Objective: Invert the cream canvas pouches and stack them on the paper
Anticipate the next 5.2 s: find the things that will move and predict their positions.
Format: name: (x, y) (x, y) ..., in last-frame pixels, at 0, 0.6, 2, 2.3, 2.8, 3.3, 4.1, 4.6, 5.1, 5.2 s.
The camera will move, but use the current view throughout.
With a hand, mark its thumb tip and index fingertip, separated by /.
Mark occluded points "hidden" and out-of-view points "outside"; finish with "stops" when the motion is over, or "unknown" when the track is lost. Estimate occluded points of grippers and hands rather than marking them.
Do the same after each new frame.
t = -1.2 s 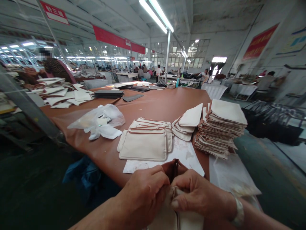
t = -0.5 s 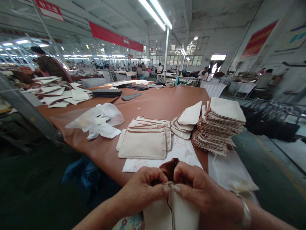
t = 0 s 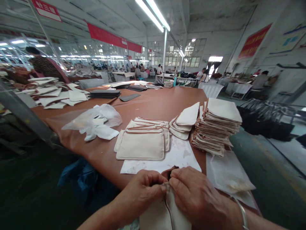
cream canvas pouch with brown trim: (165, 208) (160, 207) (166, 210) (166, 212) (162, 216) (168, 220) (170, 221) (172, 223) (173, 219) (173, 217)
left hand: (170, 190)/(171, 195) (168, 193)/(167, 203) (169, 191)/(164, 197) (167, 192)/(163, 200) (162, 195)/(163, 202) (168, 200)/(161, 207) (170, 194)/(163, 211) (168, 227)/(161, 212) (160, 193)/(168, 196) (161, 194)/(165, 197)
right hand: (175, 188)/(172, 193) (176, 175)/(173, 180) (167, 190)/(170, 195) (167, 189)/(167, 192) (170, 198)/(180, 210) (180, 186)/(173, 192) (175, 202)/(183, 209) (179, 199)/(185, 206) (175, 190)/(181, 203) (173, 193)/(175, 202)

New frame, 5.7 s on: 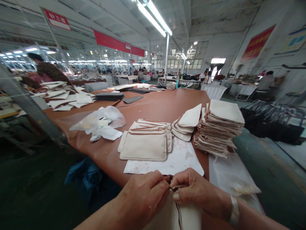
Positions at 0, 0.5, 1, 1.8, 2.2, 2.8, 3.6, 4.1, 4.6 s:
cream canvas pouch with brown trim: (175, 211) (176, 214) (175, 216) (171, 217) (177, 216) (173, 214) (161, 174) (157, 158) (162, 177)
left hand: (165, 192)/(167, 194) (165, 188)/(168, 196) (167, 206)/(166, 206) (174, 200)/(165, 205) (166, 198)/(163, 203) (174, 194)/(169, 203) (159, 188)/(153, 185) unknown
right hand: (174, 202)/(171, 199) (181, 205)/(181, 207) (178, 206)/(174, 204) (176, 215)/(175, 207) (176, 200)/(184, 204) (180, 197)/(180, 200) (171, 179)/(183, 179) (163, 165)/(162, 161) (166, 174)/(171, 174)

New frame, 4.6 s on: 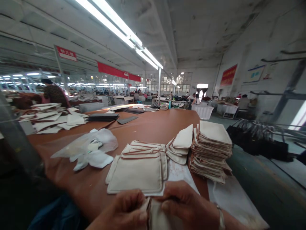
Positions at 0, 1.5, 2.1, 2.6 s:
cream canvas pouch with brown trim: (157, 216) outside outside outside
left hand: (150, 216)/(143, 219) (165, 228)/outside outside outside
right hand: (162, 212)/(168, 211) (169, 226)/(172, 229) outside outside

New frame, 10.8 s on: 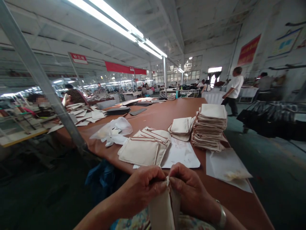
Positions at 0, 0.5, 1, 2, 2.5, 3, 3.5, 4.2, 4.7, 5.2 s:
cream canvas pouch with brown trim: (164, 206) (163, 193) (167, 170) (172, 154) (173, 156) (172, 156) (174, 156) (172, 157) (171, 156) (173, 155)
left hand: (167, 183)/(163, 190) (158, 173)/(153, 183) (165, 162)/(160, 170) (173, 148)/(170, 154) (172, 150)/(168, 156) (170, 152)/(169, 156) (171, 151)/(167, 156) (166, 154)/(167, 155) (167, 153)/(168, 153) (174, 150)/(169, 156)
right hand: (171, 181)/(171, 184) (167, 175)/(168, 184) (169, 157)/(172, 170) (175, 144)/(177, 155) (172, 149)/(174, 153) (175, 152)/(173, 153) (179, 146)/(176, 152) (174, 151)/(177, 158) stops

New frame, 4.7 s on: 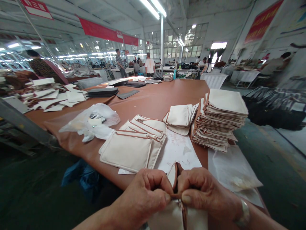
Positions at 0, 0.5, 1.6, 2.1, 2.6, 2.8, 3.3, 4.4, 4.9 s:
cream canvas pouch with brown trim: (177, 212) (183, 216) (164, 167) (167, 166) (167, 179) (155, 197) (158, 205) (156, 207) (163, 206)
left hand: (167, 203)/(169, 201) (186, 208)/(172, 212) unknown
right hand: (184, 201)/(184, 205) (187, 209)/(190, 211) (176, 164)/(178, 160) (154, 178)/(159, 171) (164, 187)/(163, 179) (164, 178)/(165, 179) (164, 177)/(167, 179) (160, 173)/(165, 183) (158, 182)/(163, 187)

